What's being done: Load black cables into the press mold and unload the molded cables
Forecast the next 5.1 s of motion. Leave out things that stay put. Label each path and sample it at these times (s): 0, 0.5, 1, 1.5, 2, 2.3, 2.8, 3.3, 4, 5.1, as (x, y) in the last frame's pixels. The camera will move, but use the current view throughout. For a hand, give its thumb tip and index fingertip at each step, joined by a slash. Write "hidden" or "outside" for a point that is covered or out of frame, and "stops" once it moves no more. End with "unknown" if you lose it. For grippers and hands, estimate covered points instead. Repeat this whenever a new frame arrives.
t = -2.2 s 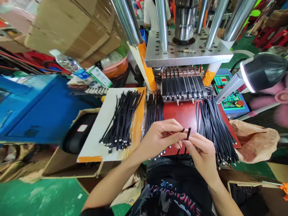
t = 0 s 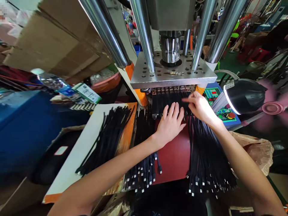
pair of flat black cables: hidden hidden hidden (163, 179) (183, 161) (195, 180) (191, 185) (180, 177) (173, 165) (189, 101)
left hand: (185, 123)/(183, 109) (179, 98)/(177, 92) (170, 128)/(173, 122) (164, 195)/(169, 181) (186, 191)/(188, 185) (194, 191)/(198, 196) outside (183, 170)/(185, 173) (181, 148)/(176, 159) (188, 118)/(190, 109)
right hand: (188, 102)/(181, 100) (181, 94)/(178, 89) (181, 123)/(176, 113) (169, 200)/(171, 205) (205, 189)/(197, 195) (201, 206)/outside (194, 211)/(183, 201) (177, 189)/(170, 191) (169, 168)/(173, 176) (184, 98)/(189, 100)

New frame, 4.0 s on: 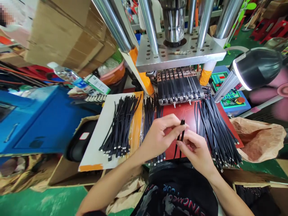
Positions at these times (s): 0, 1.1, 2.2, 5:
pair of flat black cables: (180, 139) (194, 84) (194, 83) hidden
left hand: (187, 123)/(182, 134) (193, 102)/(195, 93) (196, 94)/(194, 84) (163, 179)/(165, 177)
right hand: (176, 143)/(180, 150) (189, 81)/(194, 84) (197, 79)/(188, 73) unknown

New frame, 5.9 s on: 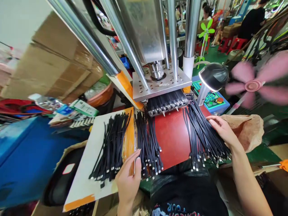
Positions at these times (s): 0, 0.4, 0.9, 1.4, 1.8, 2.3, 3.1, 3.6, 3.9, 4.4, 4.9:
right hand: (211, 120)/(208, 119) (214, 119)/(211, 117) (215, 115)/(212, 116) stops

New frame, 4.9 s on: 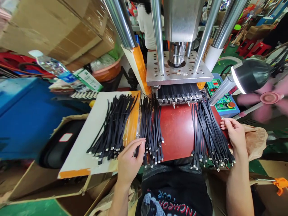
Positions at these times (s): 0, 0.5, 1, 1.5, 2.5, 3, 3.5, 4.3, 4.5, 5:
bunch of molded black cables: hidden hidden hidden hidden (188, 120) (184, 144) (184, 165) (117, 121) (117, 123) (117, 123)
left hand: (143, 144)/(147, 141) (143, 144)/(147, 142) (142, 144)/(146, 142) (142, 144)/(146, 142) (148, 155)/(153, 132) (196, 182)/(203, 184) (205, 206)/(211, 212) (98, 156)/(107, 143) (99, 172)/(96, 158) (165, 176)/(169, 159)
right hand: (225, 120)/(222, 120) (225, 120)/(222, 120) (222, 120)/(220, 120) (185, 91)/(183, 86) (213, 127)/(208, 130) (203, 147)/(201, 151) (248, 179)/(234, 172) (112, 114)/(117, 118) (155, 136)/(154, 131) (173, 159)/(173, 163)

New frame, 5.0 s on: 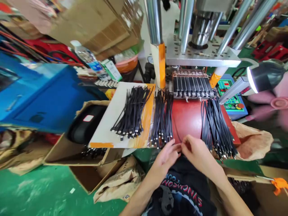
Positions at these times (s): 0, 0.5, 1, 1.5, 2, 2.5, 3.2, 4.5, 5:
pair of flat black cables: (179, 137) (191, 135) (197, 132) (193, 135) (191, 131) (182, 121) (176, 83) stops
left hand: (177, 153)/(179, 143) (191, 151)/(194, 156) (195, 145)/(201, 152) (189, 144)/(189, 138) (189, 127)/(193, 132) (187, 105)/(187, 111) (173, 95)/(178, 88) (180, 82)/(178, 77) (171, 104)/(174, 95)
right hand: (182, 144)/(182, 147) (203, 153)/(199, 162) (188, 186)/(196, 199) (186, 144)/(187, 155) (191, 137)/(184, 134) (177, 131)/(183, 137) (175, 82)/(181, 87) (183, 80)/(179, 75) (179, 110)/(177, 107)

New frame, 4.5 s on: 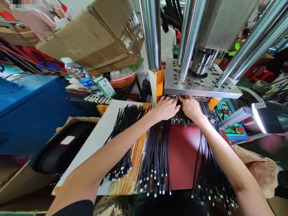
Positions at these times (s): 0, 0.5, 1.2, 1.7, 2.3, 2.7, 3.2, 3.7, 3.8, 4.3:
pair of flat black cables: hidden hidden (176, 174) (198, 195) (192, 184) (186, 179) (189, 127) (187, 109) (187, 110) (188, 108)
left hand: (180, 106)/(178, 99) (170, 138)/(174, 125) (177, 205)/(180, 208) outside (196, 184)/(198, 189) (196, 183)/(193, 193) (181, 110)/(179, 115) (181, 128)/(186, 121) (183, 128)/(187, 119) (189, 131)/(190, 118)
right hand: (184, 103)/(179, 97) (179, 141)/(176, 137) (191, 205)/(183, 213) outside (190, 193)/(184, 195) (182, 190)/(183, 200) (190, 154)/(196, 161) (183, 107)/(187, 112) (185, 106)/(188, 109) (194, 109)/(189, 105)

